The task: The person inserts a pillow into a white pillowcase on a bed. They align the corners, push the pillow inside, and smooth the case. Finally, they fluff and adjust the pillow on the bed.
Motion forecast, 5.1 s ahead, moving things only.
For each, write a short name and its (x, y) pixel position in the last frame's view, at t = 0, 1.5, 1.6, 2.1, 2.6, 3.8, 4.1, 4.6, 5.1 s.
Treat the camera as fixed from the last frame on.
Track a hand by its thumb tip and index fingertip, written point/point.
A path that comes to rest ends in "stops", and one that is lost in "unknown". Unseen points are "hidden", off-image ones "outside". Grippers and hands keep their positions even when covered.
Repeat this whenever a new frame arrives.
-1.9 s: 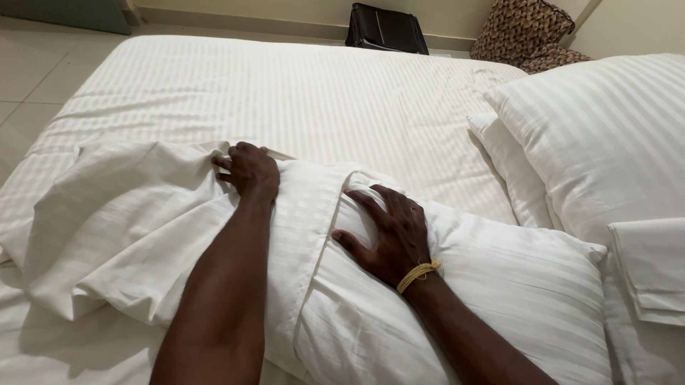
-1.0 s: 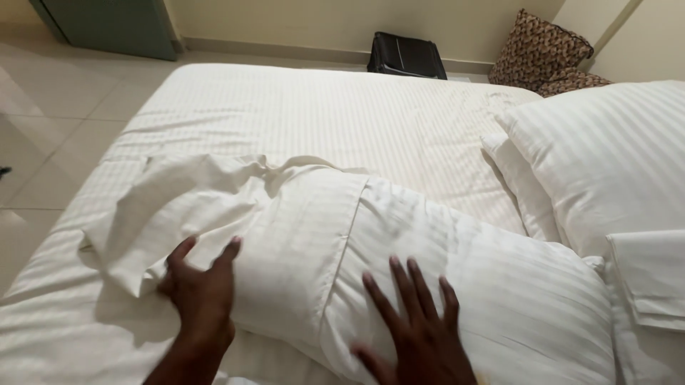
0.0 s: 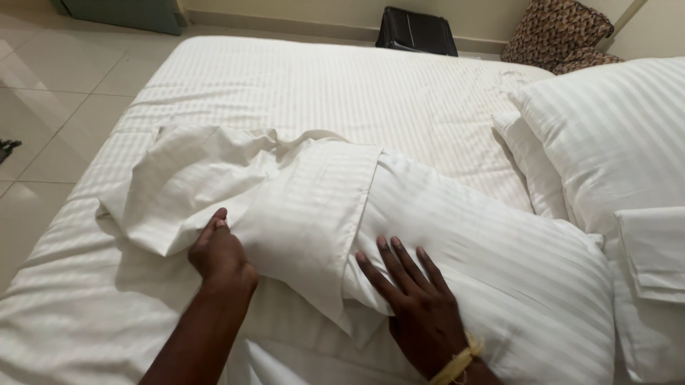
white striped pillow: (433, 251) (427, 256) (431, 258) (458, 310) (414, 370) outside outside outside outside
loose off-white pillowcase: (236, 198) (211, 191) (213, 192) (200, 199) (219, 194) (220, 197) (225, 196) (235, 215) (253, 217)
left hand: (221, 223)/(225, 210) (278, 213)/(223, 238) (280, 209)/(229, 233) (248, 201)/(232, 229) (260, 221)/(263, 236) (243, 218)/(233, 201) (255, 217)/(225, 203) (362, 287)/(328, 240) (377, 282)/(360, 246)
right hand: (407, 301)/(360, 253) (494, 221)/(535, 178) (490, 220)/(518, 177) (523, 217)/(514, 204) (550, 345)/(542, 351) (410, 329)/(447, 294) (414, 341)/(447, 308) (426, 342)/(464, 306) (445, 368)/(471, 338)

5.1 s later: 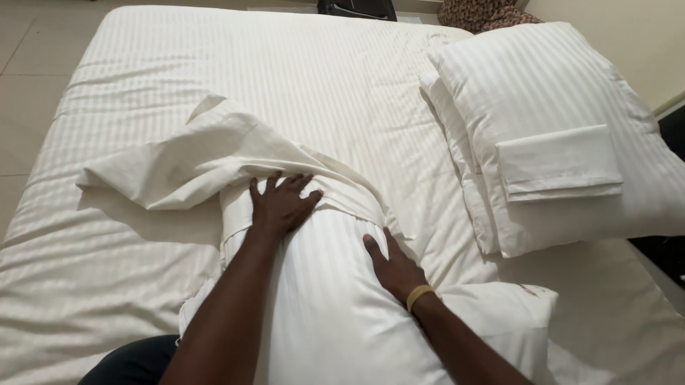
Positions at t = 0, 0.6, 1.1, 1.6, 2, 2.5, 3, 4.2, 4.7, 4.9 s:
white striped pillow: (326, 299) (336, 292) (311, 275) (308, 272) (304, 266) (325, 251) (350, 254) (330, 234) (324, 220) (322, 215)
loose off-white pillowcase: (225, 155) (235, 155) (242, 146) (252, 151) (249, 150) (279, 149) (281, 145) (276, 147) (278, 143) (276, 140)
left hand: (320, 194)/(308, 175) (323, 201)/(308, 177) (384, 182)/(373, 172) (387, 201)/(366, 186) (378, 180)/(375, 182) (409, 153)/(403, 150) (297, 164)/(273, 163) (269, 150)/(255, 148) (258, 145)/(238, 134) (256, 141)/(235, 130)
right hand: (365, 239)/(387, 228) (375, 202)/(393, 207) (366, 203)/(389, 186) (378, 214)/(404, 182) (380, 218)/(415, 197) (395, 218)/(432, 178) (383, 196)/(410, 185) (345, 173)/(374, 155) stops

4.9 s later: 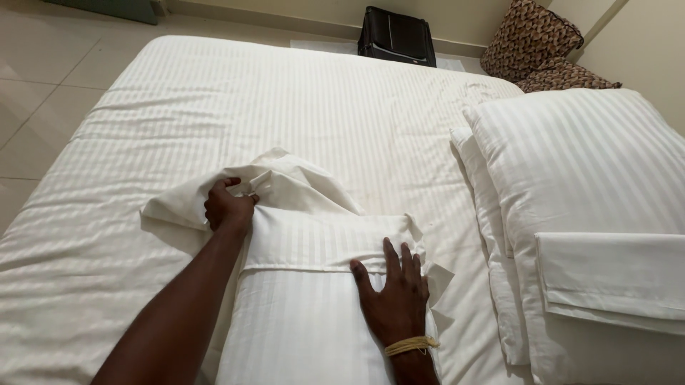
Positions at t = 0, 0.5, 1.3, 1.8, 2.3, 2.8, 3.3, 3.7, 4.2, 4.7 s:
white striped pillow: (316, 315) (325, 318) (295, 317) (291, 320) (296, 314) (344, 328) (322, 310) (318, 300) (318, 284) (299, 285)
left hand: (257, 198)/(236, 183) (278, 183)/(243, 172) (402, 233)/(378, 227) (403, 228)/(387, 224) (400, 204)/(404, 203) (380, 211)/(345, 188) (267, 208)/(267, 217) (254, 189)/(246, 197) (253, 171)/(250, 179) (400, 232)/(380, 218)
right hand: (353, 264)/(391, 240) (356, 264)/(390, 239) (373, 276)/(390, 243) (372, 274)/(389, 243) (368, 274)/(387, 239) (358, 269)/(386, 236) (356, 262)/(384, 234) (355, 259)/(383, 232) (355, 255)/(380, 228) (350, 265)/(408, 229)

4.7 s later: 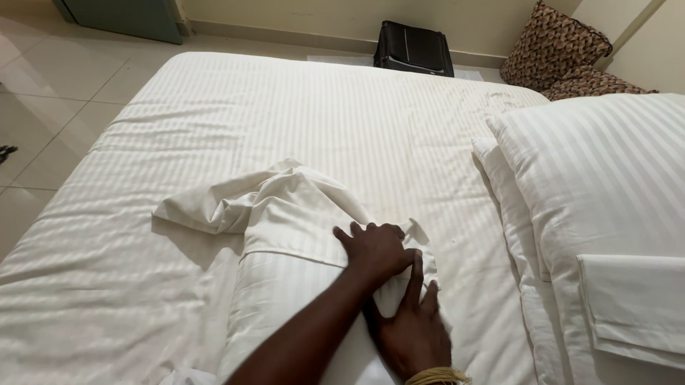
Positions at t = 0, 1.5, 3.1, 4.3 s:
left hand: (418, 255)/(395, 239) (429, 241)/(417, 230) (449, 298)/(402, 260) (456, 326)/(419, 278)
right hand: (361, 293)/(426, 251) (387, 316)/(416, 284) unknown

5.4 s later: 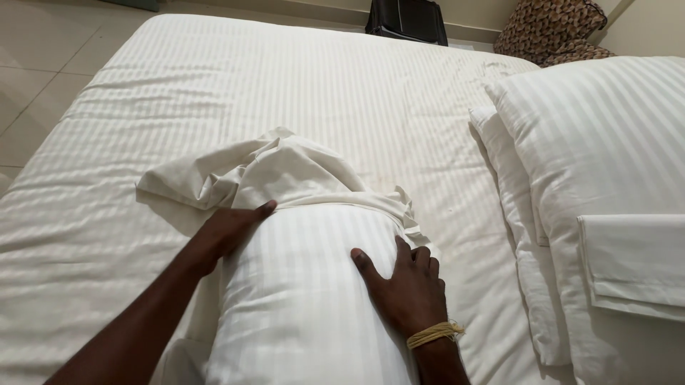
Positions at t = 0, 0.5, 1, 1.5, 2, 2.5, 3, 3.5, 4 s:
white striped pillow: (316, 299) (310, 296) (310, 290) (296, 301) (306, 344) (289, 364) (303, 371) outside (344, 336)
left hand: (277, 205)/(264, 233) (280, 200)/(270, 231) (277, 215)/(280, 226) (287, 266)/(285, 232) (268, 290)/(236, 254) (247, 288)/(229, 274) (177, 225)/(178, 258) (159, 300)/(214, 267) (241, 359)/(250, 287)
right hand: (354, 256)/(405, 240) (351, 256)/(401, 240) (350, 257)/(395, 235) (367, 235)/(382, 238) (364, 244)/(375, 236) (374, 255)/(369, 261) (449, 274)/(451, 323) outside/(443, 337) (459, 383)/(474, 321)

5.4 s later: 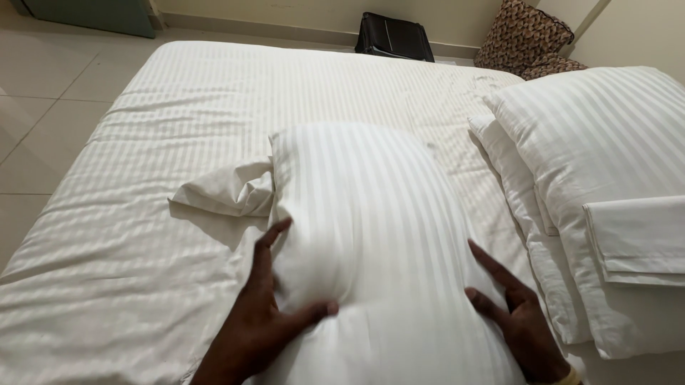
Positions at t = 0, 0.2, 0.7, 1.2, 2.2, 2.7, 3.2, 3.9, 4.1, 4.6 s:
white striped pillow: (380, 267) (375, 253) (362, 232) (357, 220) (371, 232) (362, 233) (366, 231) (366, 228) (363, 231) (371, 227)
left hand: (337, 298)/(288, 222) (335, 279)/(291, 217) (354, 236)/(295, 184) (346, 226)/(295, 182) (365, 252)/(344, 205) (382, 273)/(375, 228) (365, 250)/(337, 201) (366, 254)/(338, 202) (367, 250)/(338, 199) (384, 258)/(380, 214)
right hand: (465, 292)/(471, 246) (462, 288)/(469, 243) (409, 239)/(427, 211) (408, 226)/(421, 193) (403, 253)/(417, 212) (390, 265)/(397, 222) (404, 250)/(428, 212) (389, 255)/(417, 212) (391, 254)/(422, 210) (399, 243)/(405, 204)

